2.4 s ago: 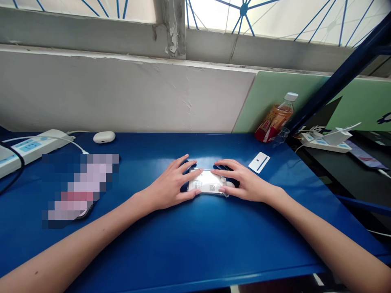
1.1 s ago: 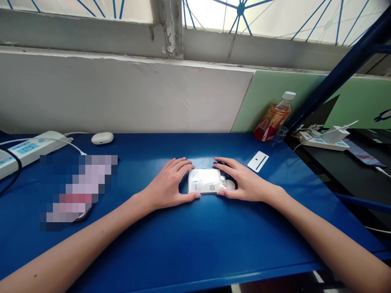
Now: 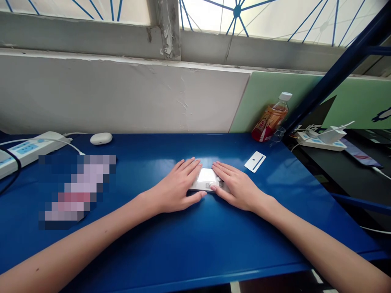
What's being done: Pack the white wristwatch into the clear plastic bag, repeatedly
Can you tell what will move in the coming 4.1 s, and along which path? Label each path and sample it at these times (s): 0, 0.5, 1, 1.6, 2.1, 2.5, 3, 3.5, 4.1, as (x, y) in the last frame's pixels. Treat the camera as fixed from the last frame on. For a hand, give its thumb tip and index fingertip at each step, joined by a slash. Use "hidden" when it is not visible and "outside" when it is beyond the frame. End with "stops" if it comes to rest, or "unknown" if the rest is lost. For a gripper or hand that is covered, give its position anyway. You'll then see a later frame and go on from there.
white wristwatch: hidden hidden hidden hidden hidden hidden (214, 177) (222, 178) (222, 178)
right hand: (213, 187)/(211, 169) (215, 183)/(211, 172) (219, 179)/(210, 171) (225, 178)/(216, 174) (224, 177)/(220, 178) (219, 186)/(216, 176) (220, 184)/(215, 179) (229, 182)/(222, 179) (221, 189)/(214, 175)

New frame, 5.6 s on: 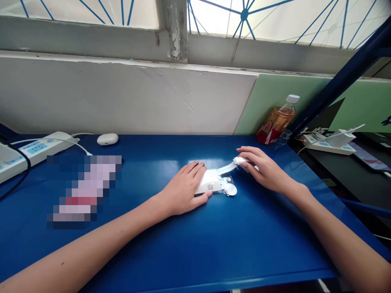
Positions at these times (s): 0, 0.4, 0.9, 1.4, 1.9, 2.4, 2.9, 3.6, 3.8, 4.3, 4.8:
white wristwatch: (239, 161) (247, 153) (242, 156) (226, 184) (231, 167) (214, 164) stops
clear plastic bag with white label: (211, 181) (211, 182) (199, 174) stops
left hand: (211, 194)/(207, 170) (211, 195)/(209, 169) (201, 174)/(202, 156) (218, 187)/(224, 178) (233, 184)/(239, 200) (222, 173)/(232, 186) (223, 174)/(234, 190) (221, 174)/(234, 186) (220, 175)/(235, 189) stops
right hand: (243, 164)/(237, 161) (252, 155)/(245, 151) (246, 160)/(241, 155) (231, 192)/(224, 181) (235, 151)/(216, 154) (217, 142)/(196, 146) (219, 139)/(197, 147) (214, 143)/(196, 145) (218, 140)/(196, 150) stops

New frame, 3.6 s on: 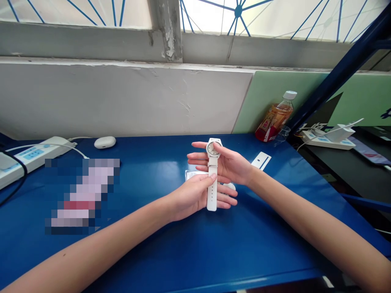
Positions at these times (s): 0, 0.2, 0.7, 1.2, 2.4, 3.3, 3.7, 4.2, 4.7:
left hand: (219, 174)/(233, 186) (219, 175)/(234, 189) (219, 175)/(233, 188) (220, 173)/(235, 189) (219, 175)/(230, 187) (219, 175)/(233, 192) stops
right hand: (211, 142)/(193, 145) (215, 139)/(193, 151) (214, 139)/(192, 149) (215, 140)/(193, 150) (213, 145)/(193, 149) (216, 141)/(194, 151) (216, 141)/(194, 149) (225, 136)/(195, 154) (219, 139)/(194, 155)

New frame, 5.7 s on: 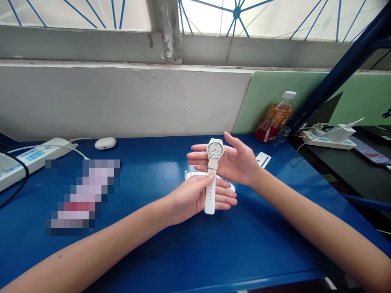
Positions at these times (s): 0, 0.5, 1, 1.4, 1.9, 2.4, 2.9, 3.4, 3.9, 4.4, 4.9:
left hand: (216, 174)/(232, 190) (227, 178)/(233, 180) (223, 177)/(237, 184) (225, 177)/(235, 184) (226, 178)/(236, 188) (223, 178)/(237, 188) (224, 181)/(238, 189) (224, 180)/(237, 189) (223, 178)/(235, 188) (225, 177)/(235, 189) (222, 176)/(233, 187)
right hand: (222, 134)/(195, 148) (220, 130)/(209, 144) (214, 138)/(199, 146) (210, 150)/(197, 146) (211, 149)/(198, 146) (213, 151)/(196, 146) (209, 160)/(196, 152) (210, 157)/(198, 151) (214, 140)/(196, 150) (223, 130)/(197, 151) (218, 137)/(198, 150)

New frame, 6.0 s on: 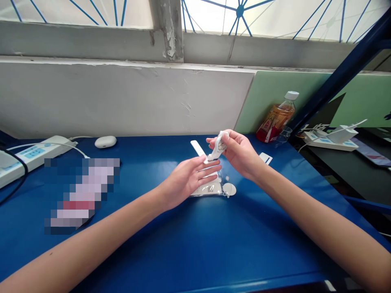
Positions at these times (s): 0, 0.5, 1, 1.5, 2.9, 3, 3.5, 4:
white wristwatch: (218, 148) (219, 164) (220, 165) (225, 170) (207, 161) (210, 165) (217, 174) (217, 174)
left hand: (207, 156)/(217, 157) (230, 179)/(232, 192) (227, 177)/(232, 191) (230, 180)/(238, 194) (201, 171)/(206, 164) (202, 173)/(209, 163) (204, 177)/(214, 165) (209, 181)/(212, 161)
right hand: (222, 134)/(219, 142) (218, 140)/(201, 147) (231, 125)/(198, 137) (227, 126)/(197, 138) (236, 166)/(227, 154) (233, 175)/(225, 158) (225, 183)/(219, 165) (230, 183)/(220, 172)

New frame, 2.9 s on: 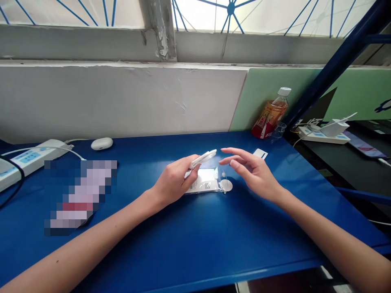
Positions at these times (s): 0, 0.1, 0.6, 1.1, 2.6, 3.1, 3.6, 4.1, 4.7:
white wristwatch: (202, 160) (205, 163) (212, 171) (212, 171) (219, 174) (216, 174) (216, 175) (215, 176) hidden
left hand: (196, 169)/(201, 162) (197, 171)/(203, 161) (199, 175)/(209, 162) (204, 178)/(207, 159) (208, 189)/(203, 169) (208, 189)/(203, 170) (208, 188)/(203, 170) (208, 188)/(203, 170) (209, 188)/(207, 169)
right hand: (230, 163)/(221, 152) (227, 171)/(219, 155) (220, 180)/(214, 162) (224, 179)/(214, 170) (228, 178)/(220, 174) (223, 176)/(220, 175) (225, 177)/(220, 176) (225, 176)/(220, 176) (223, 187)/(213, 181)

